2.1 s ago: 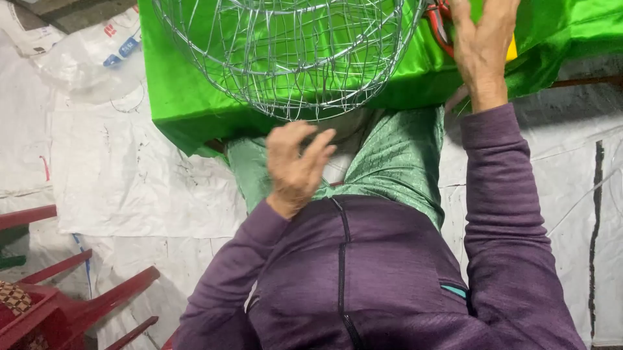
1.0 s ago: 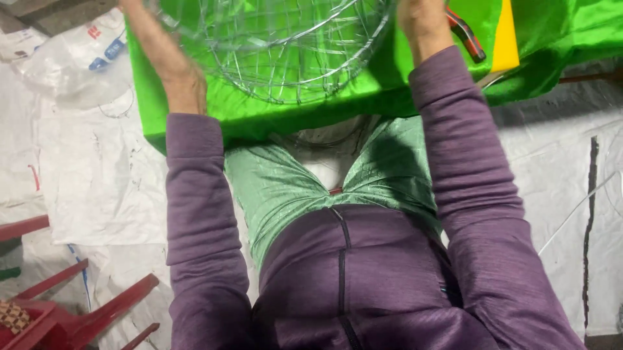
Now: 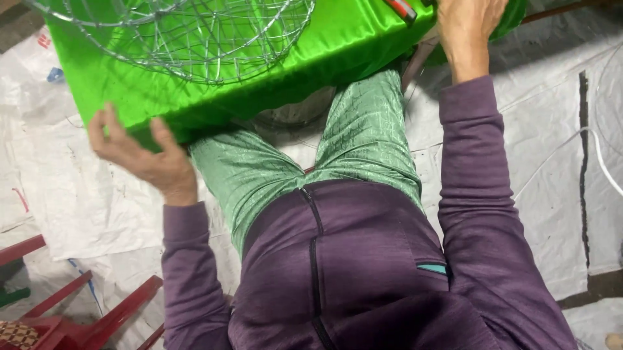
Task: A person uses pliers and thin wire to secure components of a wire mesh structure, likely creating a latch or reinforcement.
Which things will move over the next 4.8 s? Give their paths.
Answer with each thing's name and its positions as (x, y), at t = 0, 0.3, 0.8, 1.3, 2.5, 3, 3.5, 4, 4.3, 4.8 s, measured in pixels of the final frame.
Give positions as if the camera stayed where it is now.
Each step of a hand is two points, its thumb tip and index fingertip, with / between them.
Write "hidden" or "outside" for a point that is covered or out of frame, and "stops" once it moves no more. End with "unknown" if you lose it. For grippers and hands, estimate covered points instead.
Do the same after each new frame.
round wire mesh basket: (190, 34) (190, 34) (190, 34) (190, 34) (191, 32) (184, 26) (190, 22) (210, 53) stops
thin wire strand: (442, 49) (442, 49) (442, 49) (442, 49) (442, 49) (442, 49) (442, 49) (439, 71) (388, 128) (275, 155)
green satin cloth: (263, 58) (276, 56) (289, 54) (292, 48) stops
left hand: (148, 117)/(107, 106) (183, 108)/(140, 96) (194, 119)/(151, 108) (270, 99)/(259, 80) (295, 45)/(290, 20) (301, 44)/(293, 18) (299, 48)/(286, 16) (267, 129)/(261, 109) (271, 137)/(271, 121) (264, 147)/(267, 140)

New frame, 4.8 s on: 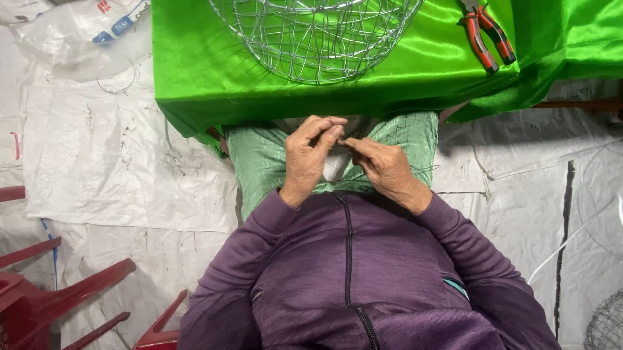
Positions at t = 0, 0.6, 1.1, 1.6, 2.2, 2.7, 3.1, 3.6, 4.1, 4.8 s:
thin wire strand: (343, 139) (336, 136) (341, 121) (332, 121) (339, 126) (366, 135) (332, 162) (328, 154) (353, 109) (318, 151)
left hand: (340, 128)/(344, 123) (291, 106)/(293, 103) (274, 101)/(281, 104) (285, 90)/(288, 94) (252, 84)/(256, 88) (282, 88)/(286, 89) (268, 94)/(262, 75) (318, 116)/(322, 108) (350, 134)/(348, 121) (304, 97)/(305, 92)
right hand: (354, 150)/(344, 138) (372, 144)/(369, 140) (377, 123)/(369, 120) (357, 128)/(347, 124) (398, 133)/(394, 131) (452, 147)/(459, 135) (361, 178)/(362, 180) (351, 130)/(344, 110) (356, 85)/(364, 75) (366, 61)/(366, 64)

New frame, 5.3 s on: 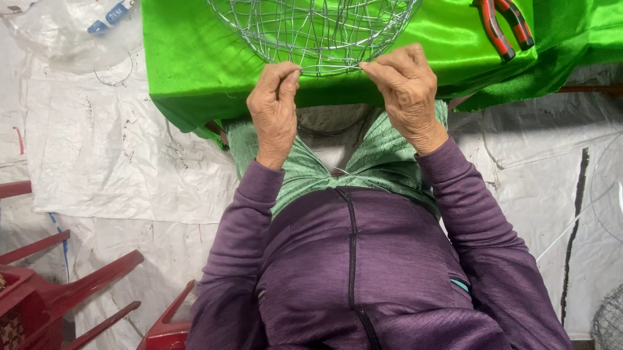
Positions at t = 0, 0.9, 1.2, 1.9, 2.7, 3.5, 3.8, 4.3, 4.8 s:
thin wire strand: (316, 157) (324, 159) (323, 159) (331, 174) (326, 174) (321, 134) (322, 134) (322, 129) (322, 129)
left hand: (298, 74)/(301, 69) (303, 70)/(306, 67) (303, 70)/(305, 67) (305, 84)/(309, 74) (312, 88)/(311, 91) (293, 74)/(293, 73) (292, 70)/(279, 51) (292, 61)/(291, 47) (293, 61)/(291, 49)
right hand: (370, 69)/(362, 65) (367, 72)/(376, 46) (376, 57)/(371, 41) (381, 81)/(396, 67) (326, 89)/(320, 86) (302, 59)/(309, 60) (311, 54)/(309, 50) (361, 61)/(361, 51) (373, 56)/(375, 43)

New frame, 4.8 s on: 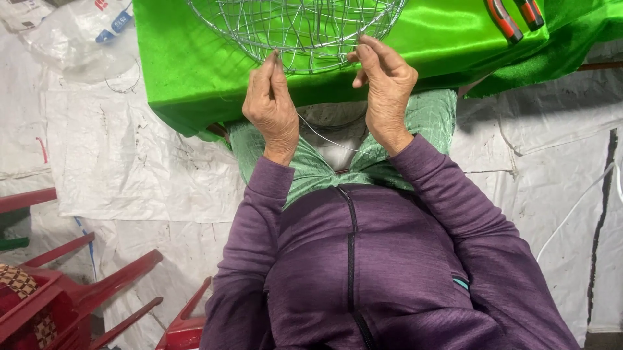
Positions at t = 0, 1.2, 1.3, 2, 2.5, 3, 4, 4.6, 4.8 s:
left hand: (281, 66)/(277, 54) (283, 65)/(279, 58) (284, 65)/(281, 59) (285, 64)/(284, 62) (290, 77)/(284, 56) (285, 74)/(282, 68) (287, 73)/(280, 58) stops
right hand: (362, 55)/(363, 41) (362, 52)/(365, 41) (362, 53)/(366, 43) (356, 66)/(367, 36) (365, 46)/(356, 35) (356, 54)/(356, 34) stops

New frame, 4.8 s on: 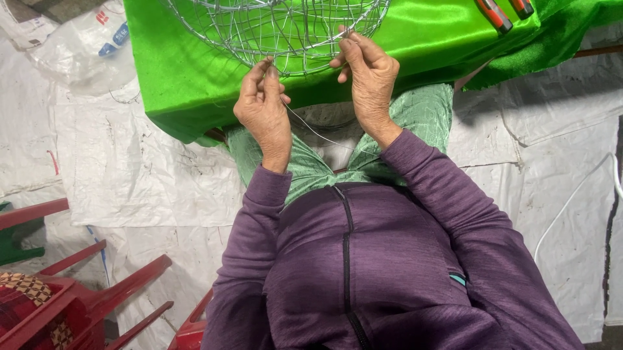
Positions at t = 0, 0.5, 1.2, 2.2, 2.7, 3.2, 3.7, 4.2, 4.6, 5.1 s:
thin wire strand: (310, 127) (309, 129) (313, 132) (297, 120) (297, 120) (298, 122) (301, 126) (308, 132) (326, 149) (343, 110)
left hand: (276, 71)/(268, 60) (276, 75)/(266, 60) (278, 79)/(278, 72) (280, 82)/(282, 77) (284, 84)/(286, 80) (283, 87)/(287, 83) (280, 92)/(290, 88) (290, 94)/(299, 90) (318, 105)/(322, 100) (339, 118)/(345, 127)
right hand: (343, 47)/(342, 35) (340, 55)/(344, 33) (333, 105)/(325, 99) (307, 133)/(300, 122) (307, 138)/(303, 125) (310, 134)/(303, 126) (320, 141)/(310, 135) (319, 142)/(310, 141) (338, 99)/(334, 91) (359, 99)/(348, 98)

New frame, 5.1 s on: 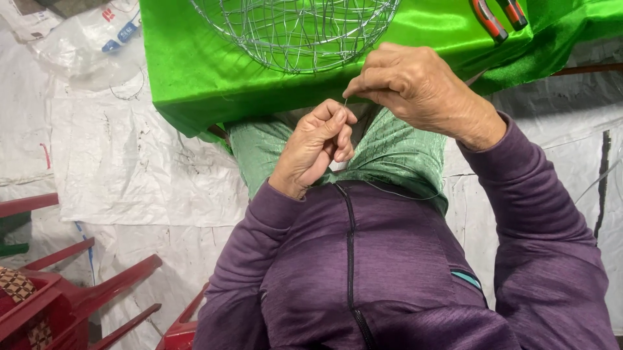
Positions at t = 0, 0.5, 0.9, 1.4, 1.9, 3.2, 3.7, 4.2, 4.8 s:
thin wire strand: (347, 105) (336, 97) (330, 96) (309, 101) (318, 132) (320, 131) (318, 127) (317, 118) (316, 119)
left hand: (342, 113)/(347, 122) (334, 101)/(342, 109) (326, 113)/(332, 107) (308, 115)/(311, 108) (294, 96)/(291, 86) (303, 92)/(301, 88) (291, 76)/(288, 71) (289, 64)/(284, 62) (283, 66)/(275, 56)
right hand: (362, 95)/(352, 94) (354, 86)/(344, 89) (346, 58)/(337, 62) (368, 75)/(361, 44) (348, 41)/(340, 44) (316, 80)/(305, 82) (379, 56)/(382, 45) (354, 45)/(356, 29) (356, 40)/(361, 30)

